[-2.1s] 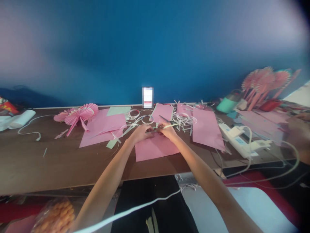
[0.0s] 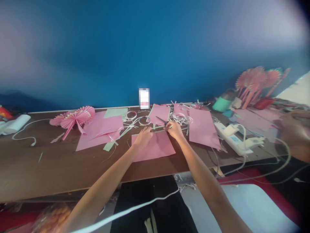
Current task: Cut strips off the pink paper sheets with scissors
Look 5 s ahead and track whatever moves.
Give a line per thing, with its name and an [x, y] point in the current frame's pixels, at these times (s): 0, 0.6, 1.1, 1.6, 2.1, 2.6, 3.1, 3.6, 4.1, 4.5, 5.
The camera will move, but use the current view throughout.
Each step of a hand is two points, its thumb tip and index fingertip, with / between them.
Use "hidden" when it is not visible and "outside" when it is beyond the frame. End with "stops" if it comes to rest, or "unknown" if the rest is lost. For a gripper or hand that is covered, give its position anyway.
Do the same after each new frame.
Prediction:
pink paper sheet: [153, 146] [153, 146] [153, 146] [151, 148] [150, 151] [149, 156] [148, 156] [148, 156] stops
thin pale green paper strip: [159, 131] [160, 129] [159, 130] [159, 128] [160, 128] [157, 126] [157, 125] [157, 125] [157, 125] [157, 126] [155, 129]
left hand: [150, 134]/[153, 136] [151, 136]/[156, 134] [154, 137]/[154, 136] [156, 132]/[157, 127] [158, 131]/[159, 132] [155, 131]/[156, 134] [152, 128]/[153, 132] [152, 129]/[153, 132] [152, 129]/[153, 132] [154, 130]/[154, 133] [155, 132]/[154, 135]
right hand: [165, 128]/[167, 128] [166, 129]/[167, 129] [168, 129]/[169, 129] [165, 125]/[163, 125] [166, 125]/[165, 125] [163, 124]/[163, 125] [165, 122]/[166, 127] [163, 123]/[163, 124] [160, 127]/[159, 125] [158, 130]/[156, 127] [158, 132]/[157, 133]

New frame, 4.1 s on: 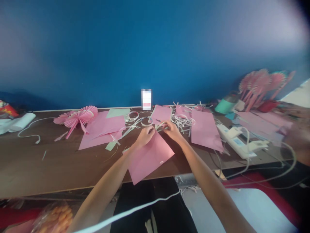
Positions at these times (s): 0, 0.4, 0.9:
right hand: [162, 128]/[161, 125] [160, 131]/[158, 128] [160, 133]/[159, 134]

